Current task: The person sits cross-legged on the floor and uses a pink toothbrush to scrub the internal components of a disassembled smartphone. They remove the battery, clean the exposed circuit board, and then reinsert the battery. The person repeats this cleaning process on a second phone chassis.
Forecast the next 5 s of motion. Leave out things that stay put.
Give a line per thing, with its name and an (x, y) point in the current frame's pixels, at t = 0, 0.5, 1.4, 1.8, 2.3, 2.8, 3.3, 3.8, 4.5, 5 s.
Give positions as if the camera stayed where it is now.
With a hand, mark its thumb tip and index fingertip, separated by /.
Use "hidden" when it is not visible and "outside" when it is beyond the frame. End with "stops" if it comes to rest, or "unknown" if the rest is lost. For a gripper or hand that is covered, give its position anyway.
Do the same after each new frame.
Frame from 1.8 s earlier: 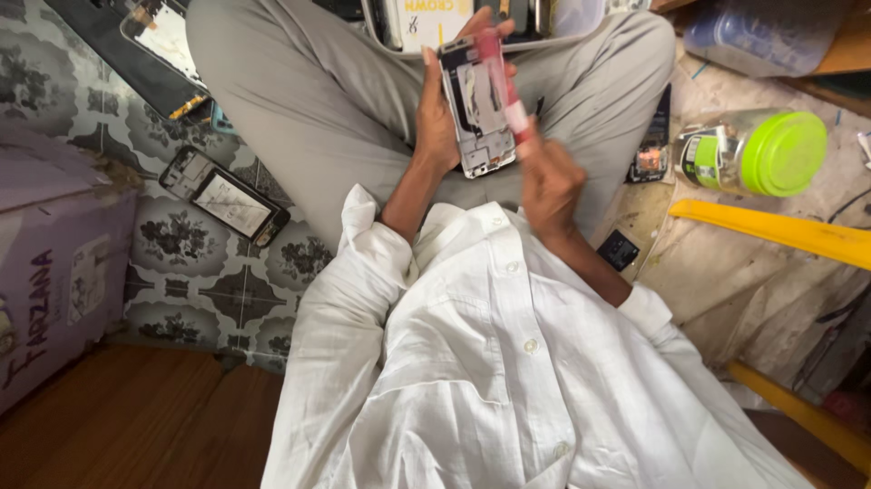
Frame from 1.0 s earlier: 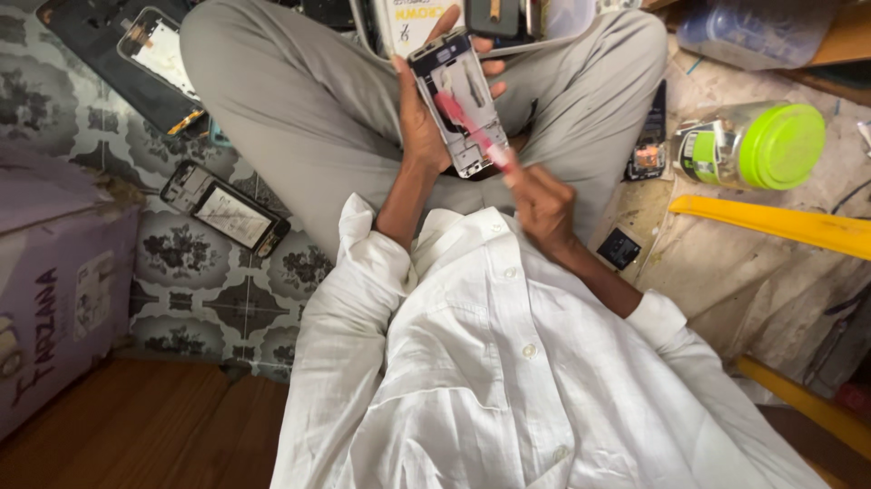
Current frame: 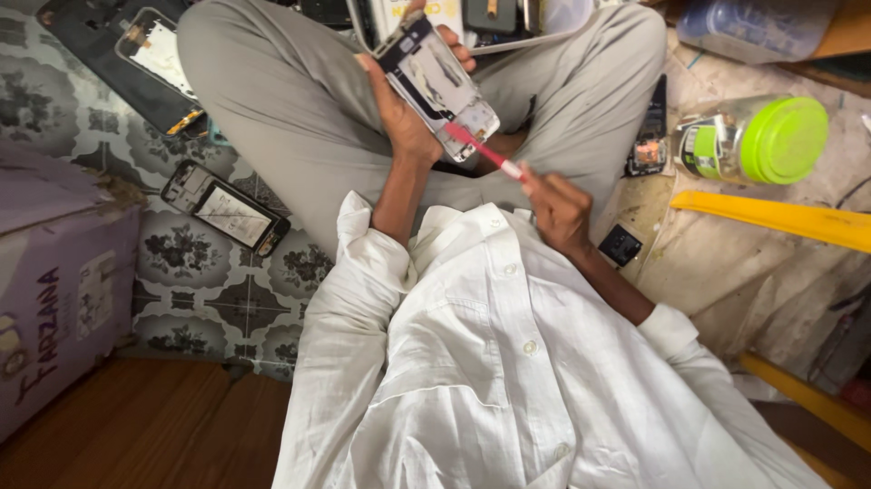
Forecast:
pink toothbrush: (498, 162) (503, 168) (516, 158) (507, 147) (467, 141) (462, 142) (492, 170) (524, 165) (516, 86) (513, 84)
open white smartphone chassis: (437, 87) (431, 86) (425, 82) (439, 85) (449, 95) (451, 95) (445, 91) (431, 91) (475, 108) (473, 110)
left hand: (359, 63)/(418, 5) (350, 67)/(404, 9) (339, 69)/(392, 4) (361, 61)/(420, 6) (374, 63)/(433, 9) (375, 64)/(437, 10) (371, 60)/(431, 8) (350, 66)/(408, 5) (411, 61)/(481, 34) (414, 59)/(482, 30)
right hand: (531, 187)/(527, 164) (534, 189)/(527, 170) (539, 187)/(539, 165) (530, 176)/(525, 152) (499, 176)/(492, 153) (488, 178)/(484, 150) (520, 197)/(517, 172) (547, 192)/(545, 170) (536, 135)/(538, 104) (529, 135)/(532, 105)

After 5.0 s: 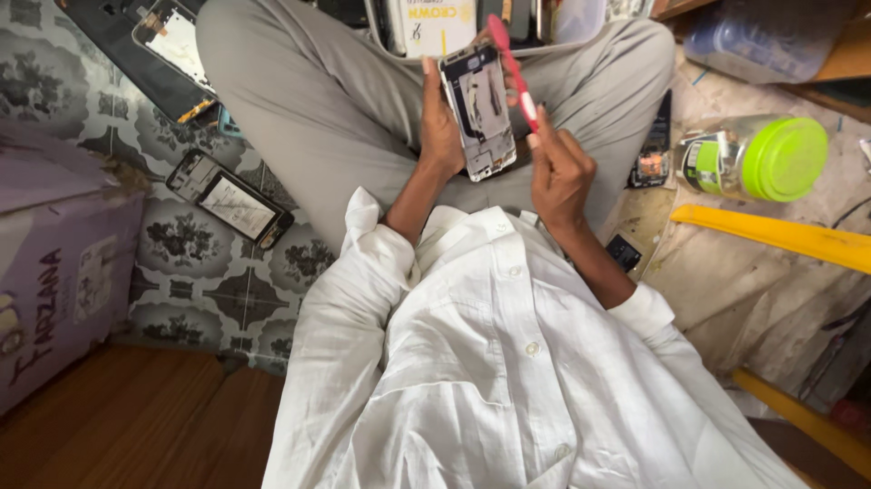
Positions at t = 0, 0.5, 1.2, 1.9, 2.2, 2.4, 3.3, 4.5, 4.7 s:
pink toothbrush: (520, 84) (486, 120) (524, 150) (514, 128) (513, 106) (526, 143) (507, 168) (495, 117) (497, 120)
open white smartphone chassis: (479, 109) (478, 108) (448, 90) (456, 96) (464, 101) (450, 92) (437, 83) (446, 89) (452, 92)
left hand: (422, 57)/(490, 29) (426, 55)/(485, 28) (371, 54)/(440, 4) (386, 53)/(455, 10) (399, 53)/(469, 16) (381, 52)/(446, 12) (358, 64)/(414, 6) (368, 60)/(430, 5) (381, 55)/(448, 5)
right hand: (534, 135)/(539, 105) (513, 156)/(512, 129) (546, 183)/(548, 160) (534, 163)/(537, 135) (533, 154)/(537, 125) (546, 180)/(547, 155) (537, 194)/(530, 172) (523, 157)/(517, 126) (517, 159)/(515, 133)

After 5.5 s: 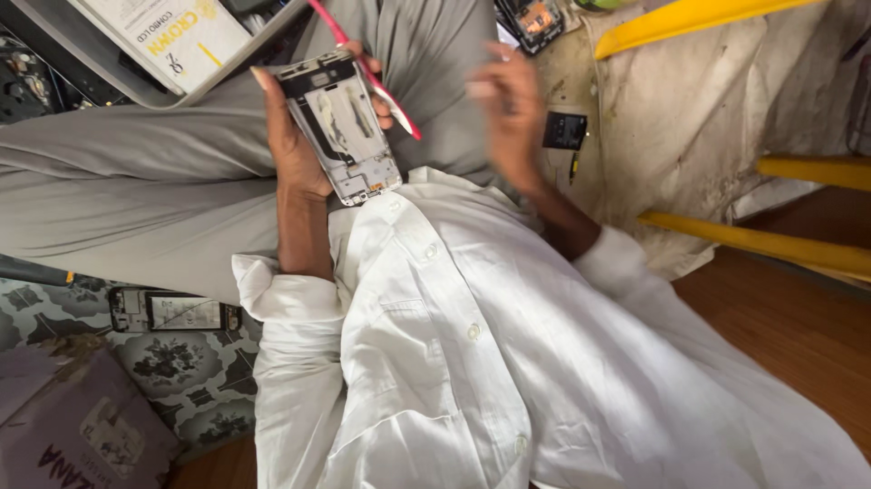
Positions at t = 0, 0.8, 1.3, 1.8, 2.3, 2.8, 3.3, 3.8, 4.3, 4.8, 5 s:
pink toothbrush: (365, 71) (343, 60) (351, 62) (349, 58) (348, 55) (346, 58) (350, 54) stops
open white smartphone chassis: (340, 128) (331, 115) (343, 114) (341, 113) (338, 105) (343, 112) (355, 115) stops
black phone battery: (563, 130) (518, 107) (399, 104) (399, 99) (363, 121) (342, 113) (352, 116) (352, 113) (373, 107) (353, 116) (350, 116)
left hand: (250, 75)/(357, 53) (233, 82)/(319, 26) (248, 86)/(320, 30) (249, 88)/(316, 29) (253, 98)/(307, 29) (259, 101)/(315, 30) (274, 98)/(334, 33) stops
right hand: (482, 89)/(480, 79) (521, 115)/(525, 104) (412, 116)/(405, 53) (422, 105)/(426, 54) (385, 161)/(387, 84) (370, 170)/(361, 93) (371, 158)/(346, 105) (360, 165)/(351, 98) (404, 104)/(391, 67) (383, 157)/(365, 88) (377, 155)/(358, 94)

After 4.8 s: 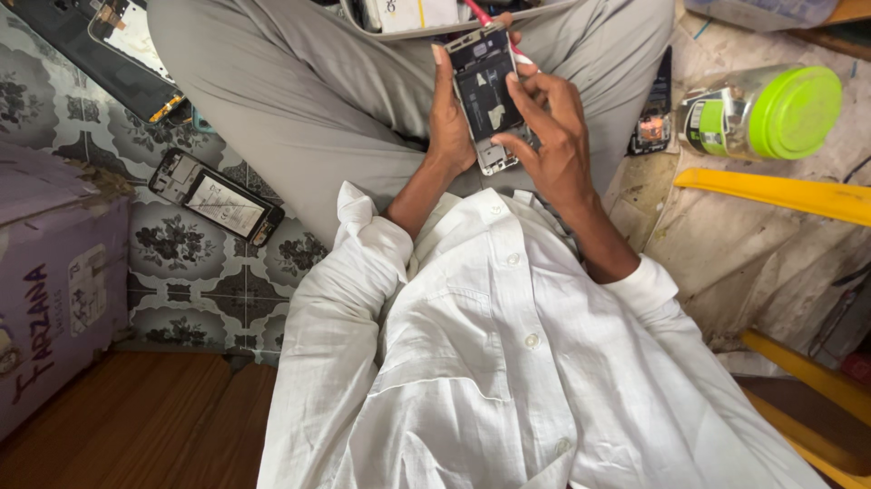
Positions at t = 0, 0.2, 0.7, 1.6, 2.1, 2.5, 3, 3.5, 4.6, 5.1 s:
pink toothbrush: (509, 42) (508, 41) (520, 50) (513, 44) (512, 48) (512, 30) (508, 51) (558, 1) (556, 13) (573, 22)
open white smartphone chassis: (486, 98) (486, 96) (502, 110) (488, 98) (489, 98) (492, 90) (483, 108) (218, 211) (227, 214) (228, 211)
black phone battery: (487, 98) (486, 97) (500, 108) (488, 98) (489, 98) (493, 90) (484, 107) (212, 210) (222, 212) (223, 209)
left hand: (430, 52)/(503, 20) (427, 51)/(500, 21) (448, 55)/(523, 34) (487, 79)/(505, 25) (499, 81)/(504, 29) (494, 70)/(509, 34) (489, 98)/(505, 47) (194, 207)/(148, 189) (198, 212)/(176, 210) (184, 211)/(166, 209)
right hand: (491, 146)/(512, 78) (488, 142)/(504, 81) (489, 146)/(505, 97) (503, 108)/(509, 101) (511, 103)/(507, 98) (552, 77)/(572, 55) (528, 78)/(517, 62) (569, 56)/(558, 42) (567, 69)/(557, 56) (581, 77)/(571, 62)

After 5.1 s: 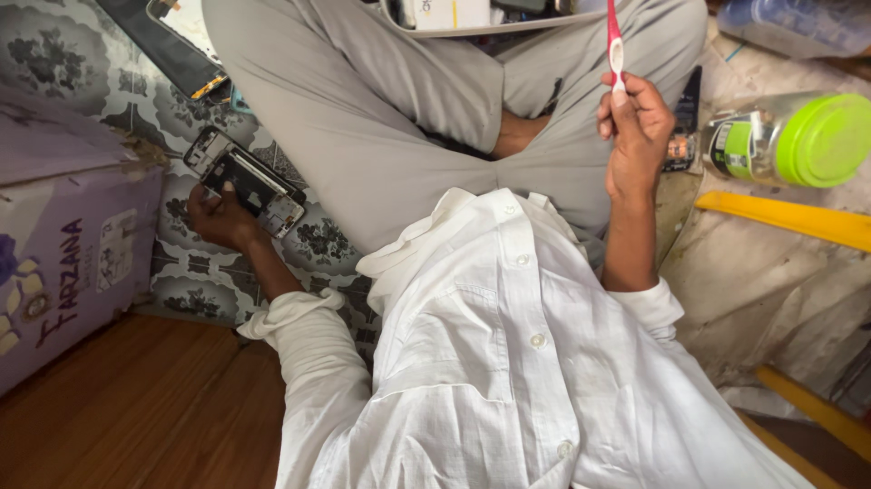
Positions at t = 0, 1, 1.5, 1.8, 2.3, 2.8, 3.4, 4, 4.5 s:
pink toothbrush: (614, 38) (619, 38) (622, 38) (667, 64) (767, 165) (763, 102) (717, 36) (699, 29) (695, 28)
open white smartphone chassis: (253, 192) (255, 172) stops
dark phone back cover: (161, 45) (161, 45) (161, 45) (161, 45) (161, 45) (161, 45) (161, 45) outside (177, 20)
left hand: (213, 186)/(196, 182) (200, 40)/(175, 45) (192, 37)/(174, 47) (149, 68)/(141, 68) outside outside outside (224, 25)/(155, 23) (237, 57)/(164, 44)
right hand: (616, 91)/(607, 77) (619, 95)/(610, 85) (619, 92)/(611, 83) (650, 117)/(643, 106) (738, 185)/(718, 187) (742, 124)/(722, 125) (697, 65)/(678, 58) (676, 65)/(657, 62) (670, 64)/(651, 62)

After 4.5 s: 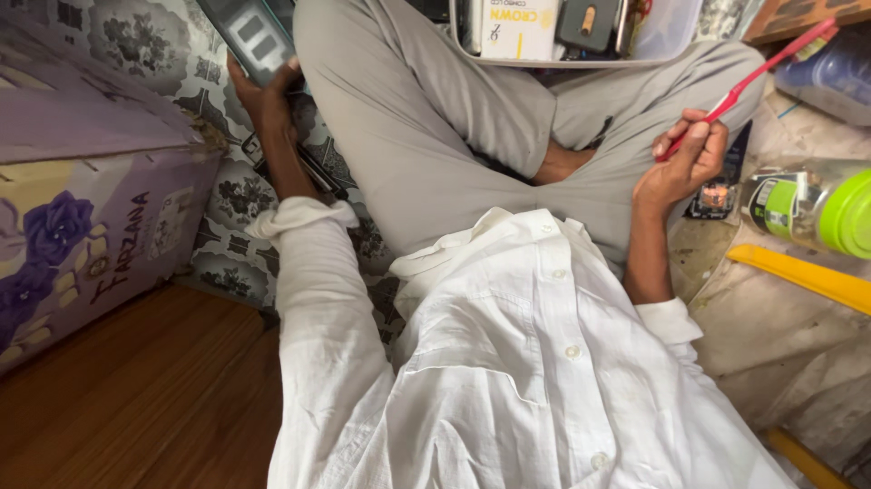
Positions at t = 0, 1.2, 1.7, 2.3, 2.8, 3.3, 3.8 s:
pink toothbrush: (735, 92) (741, 88) (739, 91) (738, 85) (563, 105) (595, 71) (563, 39)
dark phone back cover: (250, 27) (268, 67) outside stops
left hand: (295, 61)/(232, 41) (250, 52)/(255, 53) (254, 52)/(247, 49) (258, 138)/(238, 133) (563, 134)/(561, 103) (608, 84)/(623, 90) (577, 51)/(591, 59)
right hand: (706, 123)/(688, 119) (711, 124)/(691, 120) (713, 123)/(693, 119) (716, 116)/(694, 112) (567, 144)/(554, 146) (816, 130)/(837, 131) (772, 121)/(787, 119)

